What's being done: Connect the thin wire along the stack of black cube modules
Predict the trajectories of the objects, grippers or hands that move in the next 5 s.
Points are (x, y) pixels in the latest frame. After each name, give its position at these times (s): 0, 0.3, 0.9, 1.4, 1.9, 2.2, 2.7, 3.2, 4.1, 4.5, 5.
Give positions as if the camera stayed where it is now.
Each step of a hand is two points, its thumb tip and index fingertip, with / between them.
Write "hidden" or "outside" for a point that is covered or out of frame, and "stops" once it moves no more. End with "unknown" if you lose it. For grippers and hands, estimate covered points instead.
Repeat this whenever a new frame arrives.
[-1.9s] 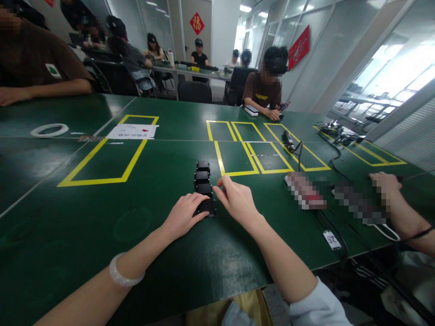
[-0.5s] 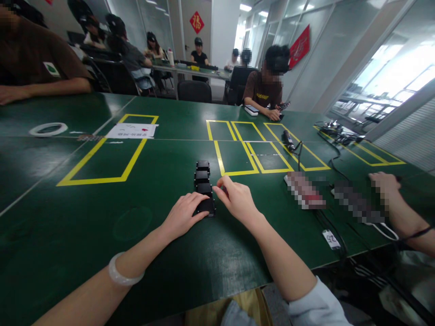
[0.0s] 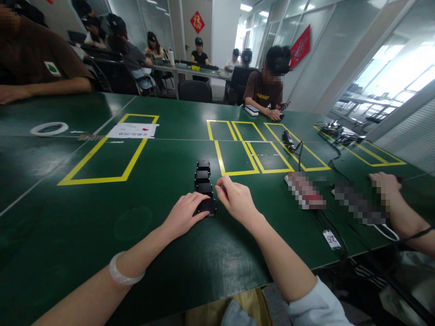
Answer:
small thin screwdriver: (222, 189) (222, 190) (222, 188) (222, 189) (223, 190) (223, 190) (223, 190) (224, 190) (219, 199) (217, 203) (221, 197)
right hand: (217, 187)/(218, 187) (216, 188)/(218, 187) (219, 187)/(218, 187) (219, 187)/(218, 187) (215, 189)/(218, 187) (217, 188)/(218, 187) (216, 188)/(218, 187) (215, 189)/(218, 188) (215, 192)/(213, 200) (216, 187)/(216, 199) (223, 183)/(217, 191)

